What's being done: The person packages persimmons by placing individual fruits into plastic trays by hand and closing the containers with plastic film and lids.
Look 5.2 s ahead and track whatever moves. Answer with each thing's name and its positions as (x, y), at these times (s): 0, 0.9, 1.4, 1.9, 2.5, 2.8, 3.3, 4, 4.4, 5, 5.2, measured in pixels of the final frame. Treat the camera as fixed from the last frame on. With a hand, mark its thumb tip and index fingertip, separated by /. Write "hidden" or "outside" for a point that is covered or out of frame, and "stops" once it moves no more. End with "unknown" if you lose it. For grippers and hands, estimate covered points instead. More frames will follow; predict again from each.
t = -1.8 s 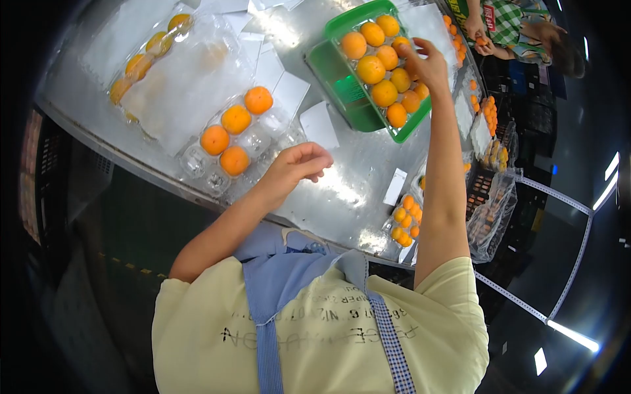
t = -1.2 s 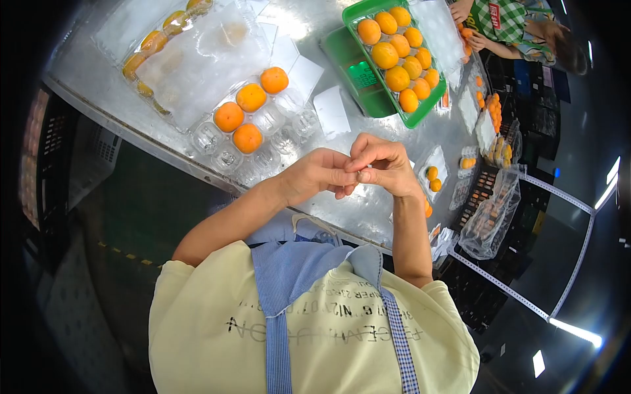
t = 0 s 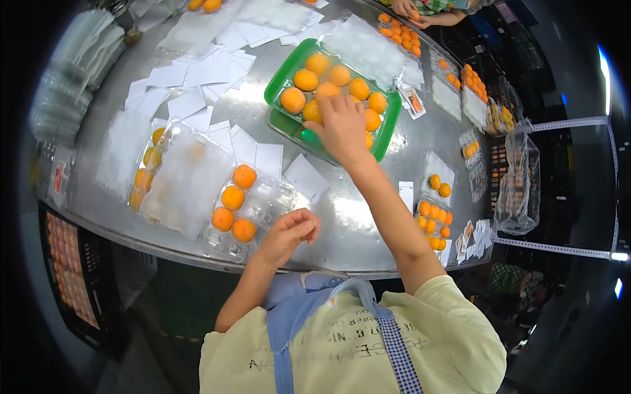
yellow-orange persimmon: (314, 110) (430, 222) (425, 240) stops
left hand: (311, 223)/(313, 227) (346, 242)/(347, 240) (386, 261)/(385, 260) (401, 258)/(401, 258) (401, 254)/(402, 254) (400, 253)/(400, 253) (403, 253)/(402, 253) (398, 258)/(398, 255) (396, 257)/(396, 255) (394, 260)/(393, 255) (390, 253)/(389, 252)
right hand: (311, 123)/(323, 98) (430, 224)/(438, 220) (443, 241)/(450, 238) (437, 248)/(446, 245) (442, 248)/(450, 244) (444, 245)/(445, 241) (541, 225)/(535, 217) (451, 243)/(453, 240) (437, 244)/(439, 242) (446, 238)/(446, 237) (452, 237)/(454, 236)

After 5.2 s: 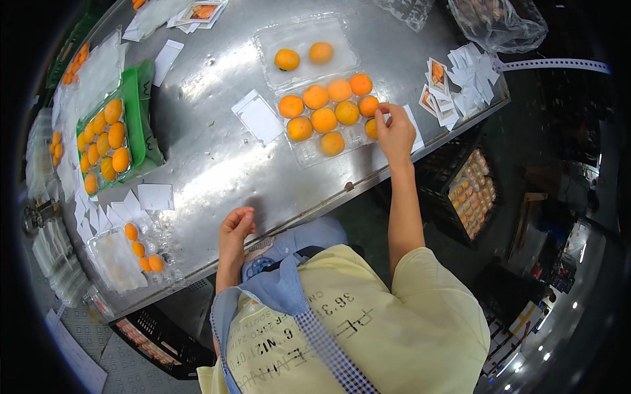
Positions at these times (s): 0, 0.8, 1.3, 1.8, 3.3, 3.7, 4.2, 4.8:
orange persimmon: (368, 105) (355, 120) (261, 189) (254, 198) (211, 234) (182, 242) (201, 221) hidden
left hand: (250, 215)/(252, 211) (251, 212)/(255, 209) (260, 210)/(245, 176) (258, 217)/(241, 187) (182, 231)/(210, 219) (171, 254)/(177, 232) (187, 235)/(193, 206) (229, 225)/(231, 221)
right hand: (374, 115)/(380, 108) (351, 136)/(367, 110) (270, 199)/(262, 177) (252, 204)/(249, 182) (210, 256)/(188, 234) (188, 260)/(162, 239) (204, 240)/(186, 210) outside

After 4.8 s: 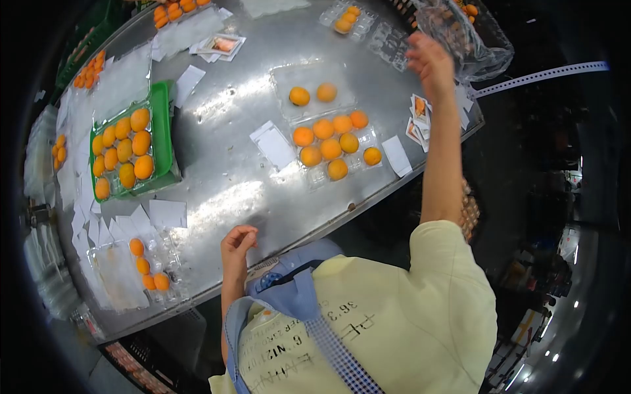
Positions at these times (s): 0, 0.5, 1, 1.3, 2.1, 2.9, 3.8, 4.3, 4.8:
orange persimmon: (303, 137) (303, 137) (303, 137) (303, 137) (269, 199) (245, 206) (238, 212) (237, 212) (249, 208)
left hand: (253, 234)/(255, 231) (271, 235)/(270, 231) (268, 232)/(269, 230) (268, 231)/(269, 227) (266, 217)/(252, 193) (216, 220)/(237, 207) (228, 242)/(212, 225) (227, 239)/(213, 223) (234, 228)/(228, 211)
right hand: (422, 44)/(416, 38) (356, 152)/(357, 145) (333, 176)/(346, 159) (318, 151)/(329, 132) (275, 216)/(257, 187) (254, 204)/(248, 203) (231, 228)/(223, 214) (229, 226)/(224, 215) (242, 242)/(226, 213)

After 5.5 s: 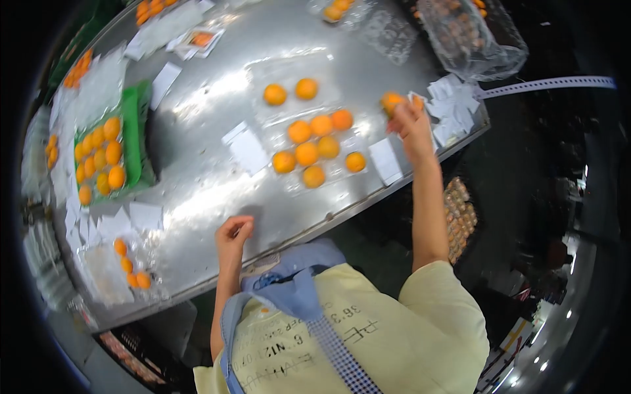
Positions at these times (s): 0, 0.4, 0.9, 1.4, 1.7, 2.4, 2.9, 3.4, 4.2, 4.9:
deep orange persimmon: (341, 120) (341, 120) (342, 120) (355, 118) (357, 121) (254, 216) (197, 251) (487, 4) hidden hidden
pale orange persimmon: (320, 125) (320, 125) (320, 125) (320, 125) (320, 125) (320, 125) (320, 125) (320, 125) (321, 124) (289, 153)
left hand: (251, 223)/(251, 220) (268, 212)/(267, 207) (272, 206)/(272, 202) unknown
right hand: (396, 107)/(390, 102) (454, 26)/(449, 18) (350, 130)/(339, 110) (361, 123)/(355, 110) (365, 121)/(352, 115) (265, 237)/(251, 200) (202, 276)/(180, 249) (493, 21)/(472, 7) (320, 130)/(328, 113) (300, 154)/(285, 146)

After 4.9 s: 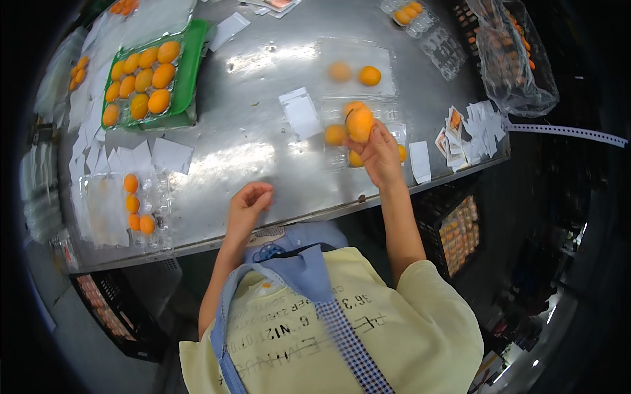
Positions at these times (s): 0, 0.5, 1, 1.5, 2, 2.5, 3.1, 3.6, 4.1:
yellow-orange persimmon: (356, 158) (356, 158) (356, 158) (356, 158) (356, 158) (356, 158) (362, 158) (357, 164) (516, 84)
pale orange persimmon: (360, 123) (246, 180) (201, 196) (267, 160) (367, 133) hidden hidden hidden hidden
left hand: (269, 193)/(271, 188) (249, 204)/(225, 170) (195, 212)/(180, 195) (221, 201)/(209, 182) (264, 194)/(263, 191) (286, 185)/(285, 183) (289, 189)/(288, 187) (280, 196)/(280, 188) (286, 196)/(288, 186)
right hand: (376, 125)/(359, 116) (252, 183)/(246, 168) (197, 208)/(197, 181) (268, 159)/(265, 157) (382, 131)/(368, 134) (452, 87)/(449, 81) (361, 165)/(373, 150) (357, 177)/(362, 155) (522, 101)/(506, 82)

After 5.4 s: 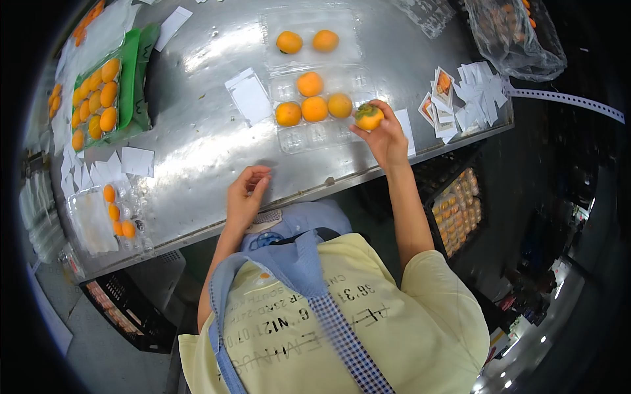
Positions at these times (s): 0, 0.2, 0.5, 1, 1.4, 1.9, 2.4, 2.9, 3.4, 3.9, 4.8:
yellow-orange persimmon: (369, 117) (358, 101) (406, 80) (470, 59) hidden hidden hidden hidden hidden hidden hidden
orange persimmon: (310, 84) (310, 84) (309, 83) (475, 35) hidden hidden hidden hidden hidden hidden hidden
yellow-orange persimmon: (289, 42) (289, 42) (289, 42) (289, 42) (289, 42) (289, 42) (302, 25) (404, 53) (402, 68) stops
yellow-orange persimmon: (325, 41) (325, 41) (325, 41) (325, 41) (325, 41) (325, 41) (320, 34) (411, 69) (414, 89) stops
yellow-orange persimmon: (288, 114) (288, 114) (288, 114) (288, 114) (288, 114) (288, 114) (288, 114) (288, 114) (289, 78) (282, 92) (272, 115)
greenish-yellow persimmon: (339, 105) (339, 105) (339, 105) (339, 105) (339, 105) (339, 105) (339, 105) (339, 105) (346, 55) (343, 57) (337, 60)
clear plastic clamshell tray: (317, 74) (317, 74) (317, 74) (317, 74) (317, 74) (317, 74) (317, 74) (323, 70) (325, 40) (349, 103) (88, 268)
white foam sheet: (309, 36) (309, 36) (309, 36) (309, 36) (309, 36) (309, 36) (309, 36) (322, 34) (343, 6) (372, 137) (82, 330)
left hand: (266, 179)/(267, 171) (268, 178)/(268, 170) (265, 176)/(265, 168) (272, 169)/(274, 162) (273, 160)/(273, 150) (284, 140)/(273, 119) (263, 92)/(251, 84) (287, 49)/(274, 47) (276, 38)/(286, 8) (322, 109)/(329, 95) (94, 323)/(88, 308)
right hand: (383, 120)/(374, 107) (344, 91)/(345, 89) (305, 91)/(320, 76) (484, 43)/(468, 31) (546, 36)/(531, 27) (309, 54)/(307, 21) (300, 33)/(301, 11) (397, 56)/(411, 44) (362, 81)/(372, 69) (355, 77)/(347, 69) (319, 94)/(319, 89)

